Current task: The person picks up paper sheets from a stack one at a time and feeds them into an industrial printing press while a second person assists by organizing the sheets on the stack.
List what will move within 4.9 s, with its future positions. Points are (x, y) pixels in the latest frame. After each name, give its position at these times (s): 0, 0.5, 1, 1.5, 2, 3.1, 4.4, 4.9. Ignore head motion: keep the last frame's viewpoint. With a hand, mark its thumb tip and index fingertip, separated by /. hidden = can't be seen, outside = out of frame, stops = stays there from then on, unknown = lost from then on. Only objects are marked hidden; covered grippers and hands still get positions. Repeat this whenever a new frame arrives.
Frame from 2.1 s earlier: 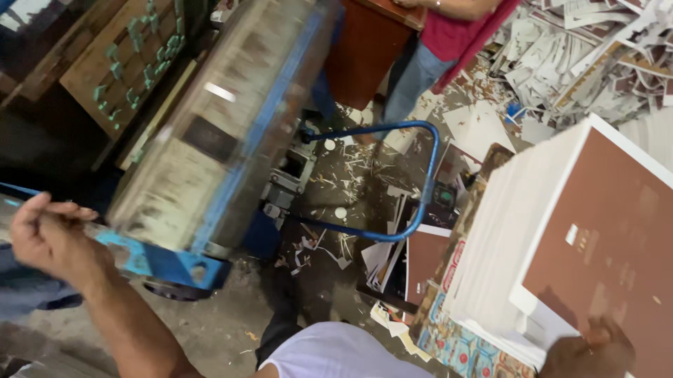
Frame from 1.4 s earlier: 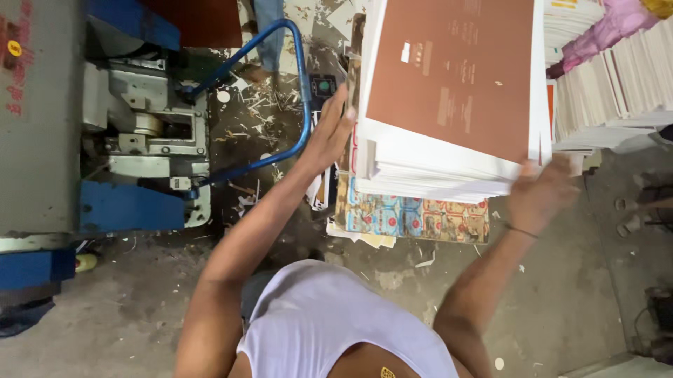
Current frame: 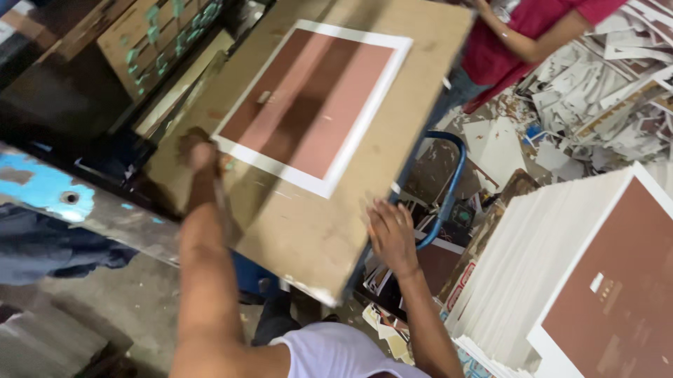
brown printed sheet with white border: (620, 289) (620, 289) (646, 336) outside (457, 162) hidden (336, 104) hidden
brown printed sheet with white border: hidden hidden hidden hidden (621, 309) (621, 309) (477, 201) (318, 137)
left hand: (211, 138)/(202, 133) (328, 213)/(332, 207) (585, 350)/(580, 308) outside/(659, 339) (317, 194)/(321, 183) (220, 218)/(230, 211) (314, 207)/(324, 194) (184, 139)/(184, 133)
right hand: (371, 224)/(372, 205) (419, 360)/(422, 356) outside outside (447, 304)/(450, 275) (402, 366)/(400, 354) (445, 309)/(450, 289) (360, 247)/(364, 233)

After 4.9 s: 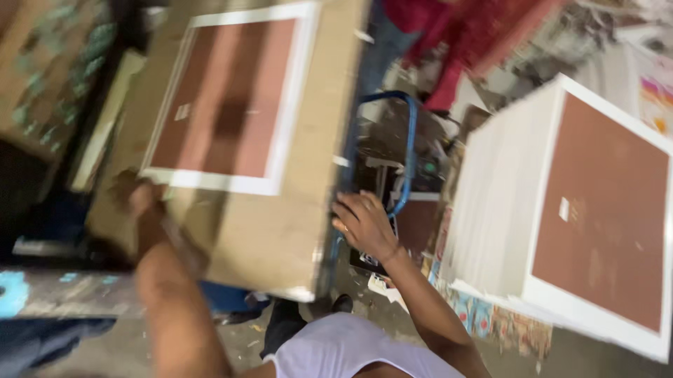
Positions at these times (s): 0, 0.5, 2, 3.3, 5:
brown printed sheet with white border: (605, 210) (624, 230) (395, 113) hidden hidden
right hand: (343, 222)/(343, 207) (605, 334)/(596, 323) (413, 241)/(404, 217) outside (410, 262)/(415, 260)

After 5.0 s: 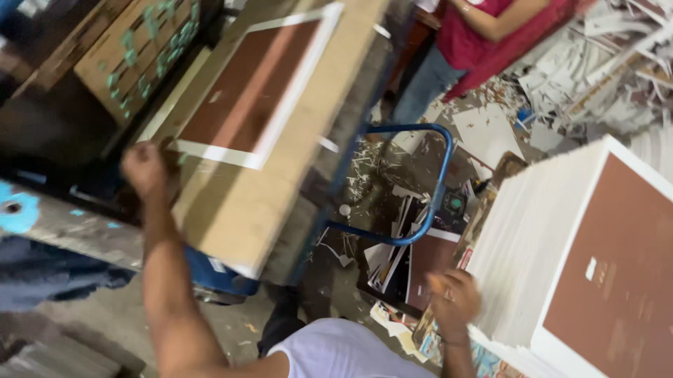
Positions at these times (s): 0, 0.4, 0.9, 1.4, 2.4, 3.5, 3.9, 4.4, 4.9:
brown printed sheet with white border: (620, 273) (620, 273) (664, 311) outside (247, 113) (247, 113) (247, 113) (247, 113) hidden
brown printed sheet with white border: hidden hidden hidden (657, 290) (657, 290) (609, 255) (622, 290) (367, 133) (246, 112)
left hand: (142, 139)/(141, 138) (189, 228)/(198, 216) (557, 333)/(556, 293) (588, 353)/(602, 308) (221, 158)/(221, 145) (557, 341)/(555, 303) (541, 353)/(559, 329) (265, 186)/(267, 179) (128, 182)/(125, 181)
right hand: (430, 276)/(436, 275) (653, 375)/(671, 375) outside outside (482, 301)/(489, 300) outside outside (389, 247)/(388, 225) (376, 295)/(384, 288)

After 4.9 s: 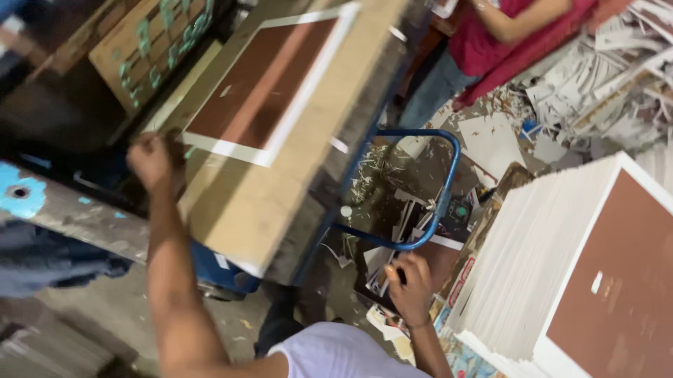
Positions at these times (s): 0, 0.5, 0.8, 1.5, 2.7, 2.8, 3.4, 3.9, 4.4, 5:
brown printed sheet with white border: (623, 283) (623, 283) (627, 299) (630, 316) hidden hidden hidden (329, 228) (329, 228) hidden
brown printed sheet with white border: hidden hidden hidden (669, 340) (669, 340) (669, 340) outside (663, 339) (385, 136) (250, 83)
left hand: (153, 132)/(151, 131) (356, 261)/(378, 253) (548, 362)/(577, 348) (556, 353)/(589, 333) unknown
right hand: (387, 266)/(395, 260) (444, 376)/(439, 360) outside outside (411, 324)/(412, 317) (413, 341)/(412, 329) outside outside (405, 245)/(403, 221) (403, 299)/(410, 296)

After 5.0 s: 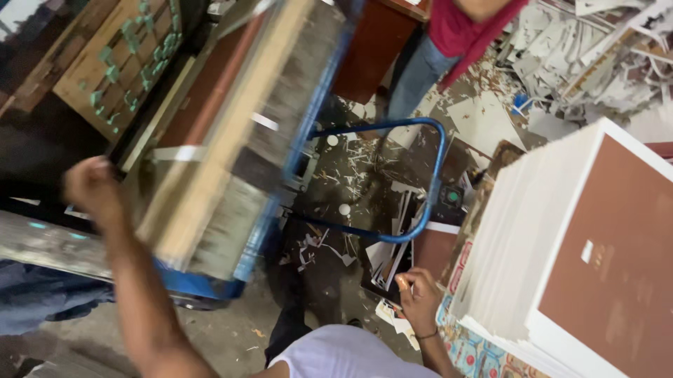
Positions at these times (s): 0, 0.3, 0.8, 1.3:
brown printed sheet with white border: (620, 257) (620, 257) (619, 244) (642, 254)
left hand: (96, 163)/(98, 160) (170, 247)/(175, 237) (556, 309)/(559, 277) (586, 337)/(597, 297)
right hand: (394, 278)/(401, 274) (404, 332)/(397, 317) outside outside

